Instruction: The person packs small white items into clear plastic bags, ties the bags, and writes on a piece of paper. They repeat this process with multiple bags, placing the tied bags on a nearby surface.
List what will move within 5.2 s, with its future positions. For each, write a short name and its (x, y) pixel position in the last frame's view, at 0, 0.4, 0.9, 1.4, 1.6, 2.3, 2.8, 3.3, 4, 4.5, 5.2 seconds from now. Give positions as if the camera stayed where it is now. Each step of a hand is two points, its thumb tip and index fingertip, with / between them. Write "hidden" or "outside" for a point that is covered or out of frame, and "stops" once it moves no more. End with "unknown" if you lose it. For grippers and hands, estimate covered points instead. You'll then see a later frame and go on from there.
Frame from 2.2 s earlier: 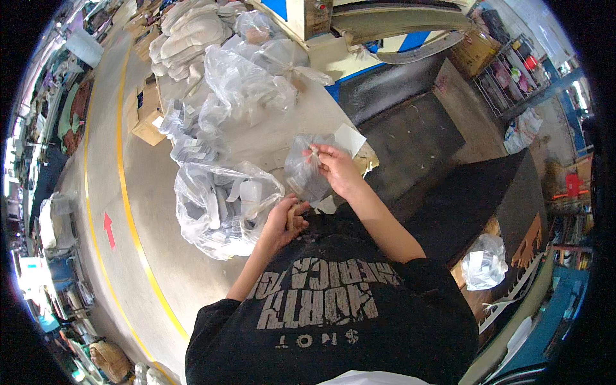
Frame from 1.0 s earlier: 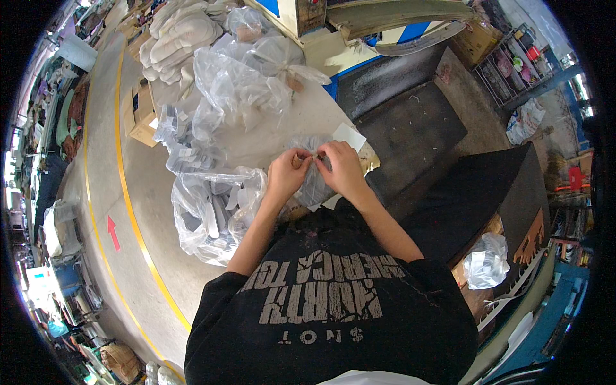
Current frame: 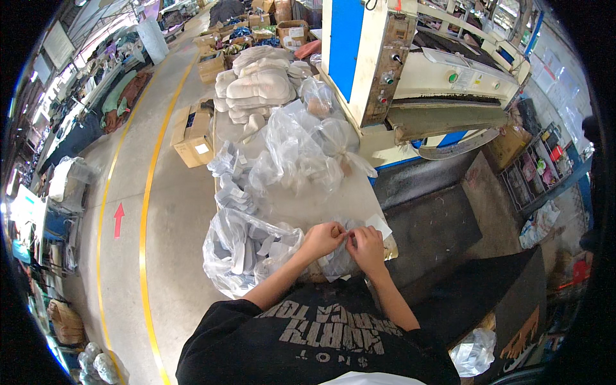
left hand: (346, 235)/(340, 231) (339, 234)/(339, 230) (335, 229)/(335, 228) (334, 227)/(333, 225) (333, 229)/(332, 224) (334, 231)/(332, 226) (332, 232)/(333, 225) (337, 237)/(337, 231) (344, 235)/(345, 229) stops
right hand: (350, 240)/(352, 234) (343, 237)/(347, 232) (337, 236)/(342, 230) (336, 236)/(340, 229) (336, 236)/(340, 229) (334, 237)/(337, 230) (338, 236)/(341, 230) (344, 241)/(346, 236) (350, 240)/(352, 235) stops

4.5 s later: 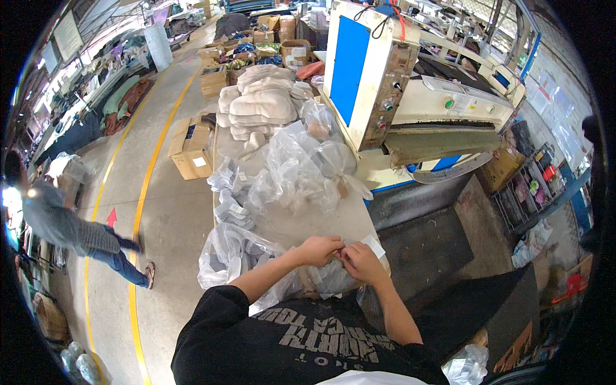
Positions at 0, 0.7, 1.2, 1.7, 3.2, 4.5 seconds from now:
left hand: (337, 255)/(340, 250) (339, 256)/(339, 250) (338, 255)/(341, 251) (339, 250)/(339, 249) (340, 251)/(337, 249) (315, 273)/(310, 273)

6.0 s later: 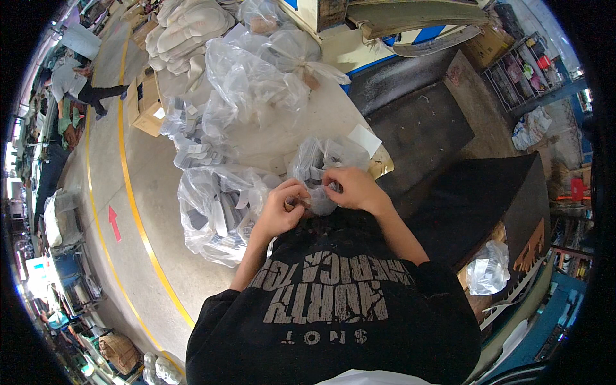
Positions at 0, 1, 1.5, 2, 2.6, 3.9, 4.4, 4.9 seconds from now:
brown cardboard tag: hidden hidden hidden hidden hidden (198, 117) (231, 110) (266, 105)
rubber-banded bundle of white strips: hidden (329, 182) (377, 122) (386, 148) (365, 198) (368, 180) (364, 180) (343, 190)
stack of grey cut pieces: hidden hidden (287, 166) (301, 151) (303, 151) (294, 142) stops
left hand: (299, 207)/(306, 198) (296, 202)/(301, 194) (292, 184)/(293, 178) (308, 155)/(293, 143) (303, 163)/(293, 146) (180, 91)/(184, 102) (255, 130)/(244, 119) (262, 79)/(255, 81)
right hand: (325, 195)/(323, 178) (344, 179)/(348, 174) (407, 134)/(395, 129) (421, 143)/(404, 135) (358, 166)/(347, 158) (382, 144)/(362, 145) (376, 143)/(359, 144) (322, 152)/(319, 138)

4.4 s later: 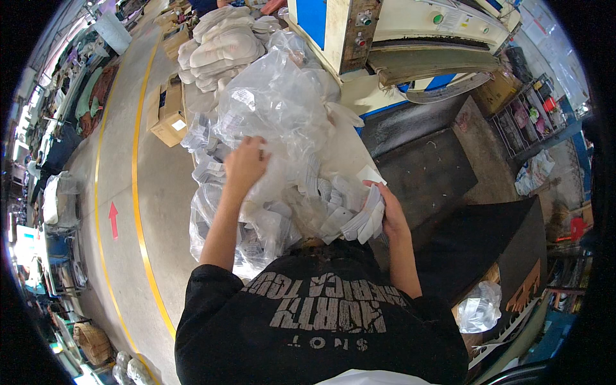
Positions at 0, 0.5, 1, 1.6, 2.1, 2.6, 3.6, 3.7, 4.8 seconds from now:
small clear plastic bag: (329, 207) (329, 207) (329, 207) (329, 207) (329, 207) (329, 207) (329, 207) (329, 207) (343, 211)
large clear plastic bag: (272, 120) (272, 113) (279, 101) (238, 133) (230, 141) (268, 139) (293, 155) (294, 156) (289, 157)
brown cardboard tag: (254, 136) (286, 136) (217, 112) (171, 190) (274, 199) (277, 228) (246, 206) (255, 208) (313, 231)
rubber-banded bundle of white strips: (367, 217) (347, 223) (321, 203) (318, 197) (314, 200) (334, 205) (370, 207) (373, 210) (371, 225)
stack of grey cut pieces: (307, 177) (307, 177) (301, 166) (302, 163) (298, 163) (318, 158) (290, 158) stops
stack of grey cut pieces: hidden hidden hidden hidden hidden hidden (319, 208) (319, 208) (334, 199)
left hand: (273, 158)/(264, 146) (287, 112)/(280, 113) (206, 79)/(213, 83) (165, 164)/(156, 162) (290, 169)/(274, 152) (279, 202)/(285, 185) (235, 183)/(239, 161) (247, 186)/(253, 166) (333, 214)/(328, 188)
right hand: (381, 183)/(365, 183) (332, 186)/(331, 173) (293, 178)/(310, 177) (299, 177)/(309, 172) (300, 181)/(307, 161) (314, 185)/(306, 162) (356, 165)/(348, 158) (357, 171)/(350, 166) (355, 195)/(364, 183)

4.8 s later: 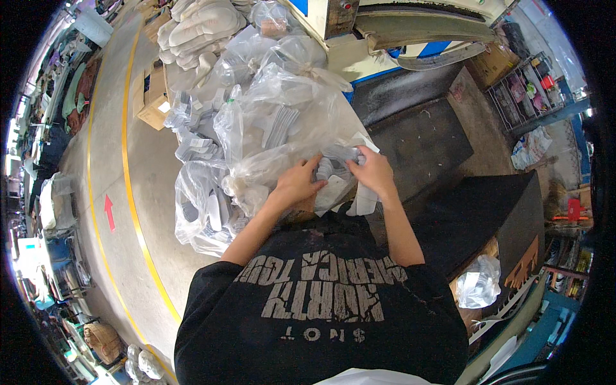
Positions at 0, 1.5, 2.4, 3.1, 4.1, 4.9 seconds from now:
small clear plastic bag: (334, 181) (325, 192) (323, 181) (324, 185) (325, 183) (313, 183)
brown cardboard tag: (304, 203) (297, 220) (308, 206) (317, 192) (302, 211) (268, 186)
rubber-banded bundle of white strips: (365, 195) (368, 194) (358, 207) (359, 205) (351, 203) (349, 204)
stack of grey cut pieces: (324, 168) (281, 146) stops
stack of grey Y-shaped pieces: (343, 157) (337, 162) (320, 171) (329, 162) (323, 171) (284, 148)
left hand: (324, 185)/(318, 158) (313, 189)/(306, 180) (315, 180)/(302, 172) (331, 169)/(319, 148) (319, 186)/(314, 161) (271, 148)/(273, 148)
right hand: (346, 164)/(356, 151) (353, 160)/(350, 149) (330, 177)/(329, 163) (340, 179)/(338, 171) (334, 178)/(332, 169) (330, 178)/(328, 169)

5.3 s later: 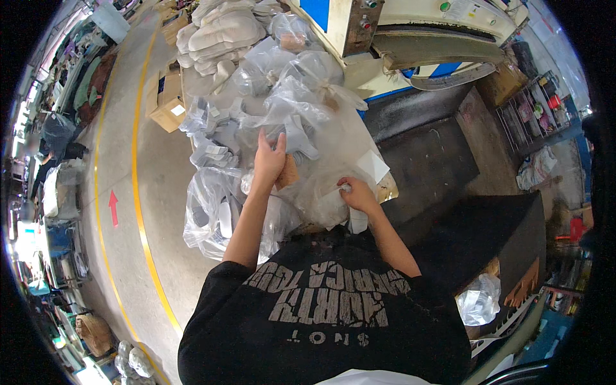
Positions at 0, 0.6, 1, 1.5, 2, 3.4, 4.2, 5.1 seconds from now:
small clear plastic bag: (325, 197) (340, 203) (339, 198) (339, 198) (347, 192) (345, 199) (336, 203) (335, 217)
brown cardboard tag: (287, 171) (305, 229) (303, 223) (288, 189) hidden (290, 226) (311, 240) (318, 243)
rubber-banded bundle of white strips: (357, 219) (368, 215) (361, 218) (369, 211) (366, 201) hidden hidden hidden
stack of grey Y-shaped pieces: (298, 138) (329, 135) stops
white label with handwriting: (333, 205) (352, 186) (340, 188) (303, 147) stops
left hand: (282, 137)/(267, 131) (324, 198)/(320, 183) (323, 188)/(327, 190) (288, 149)/(283, 146) (321, 215)/(328, 205) (312, 200)/(314, 190) (334, 205)/(334, 186) (335, 204)/(335, 185)
right hand: (341, 192)/(340, 185) (365, 183)/(365, 178) (354, 186)/(355, 182) (375, 173)/(372, 172) (377, 163)/(374, 167) (362, 193)/(371, 193) (347, 199)/(349, 194) (326, 221)/(320, 213)

